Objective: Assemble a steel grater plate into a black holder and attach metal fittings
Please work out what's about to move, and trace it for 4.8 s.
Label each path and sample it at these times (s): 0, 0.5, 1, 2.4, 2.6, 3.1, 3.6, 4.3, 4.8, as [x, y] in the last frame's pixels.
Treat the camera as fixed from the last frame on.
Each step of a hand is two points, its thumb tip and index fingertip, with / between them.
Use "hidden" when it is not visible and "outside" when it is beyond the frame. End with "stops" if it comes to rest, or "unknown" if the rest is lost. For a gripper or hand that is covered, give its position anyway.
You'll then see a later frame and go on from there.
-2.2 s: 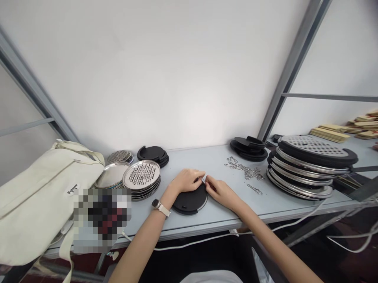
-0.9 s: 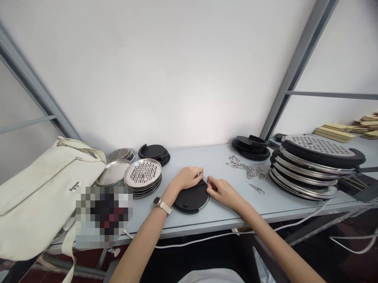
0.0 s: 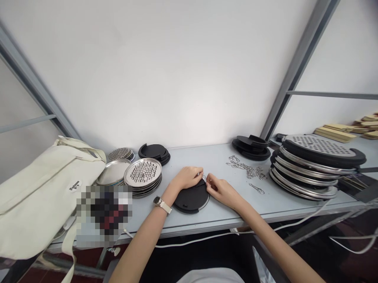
right hand: [209, 185]/[210, 187] [209, 184]/[210, 186] [209, 182]/[211, 187] [208, 181]/[211, 189] [208, 181]/[211, 188] [209, 178]/[212, 185] [207, 181]/[210, 188] stops

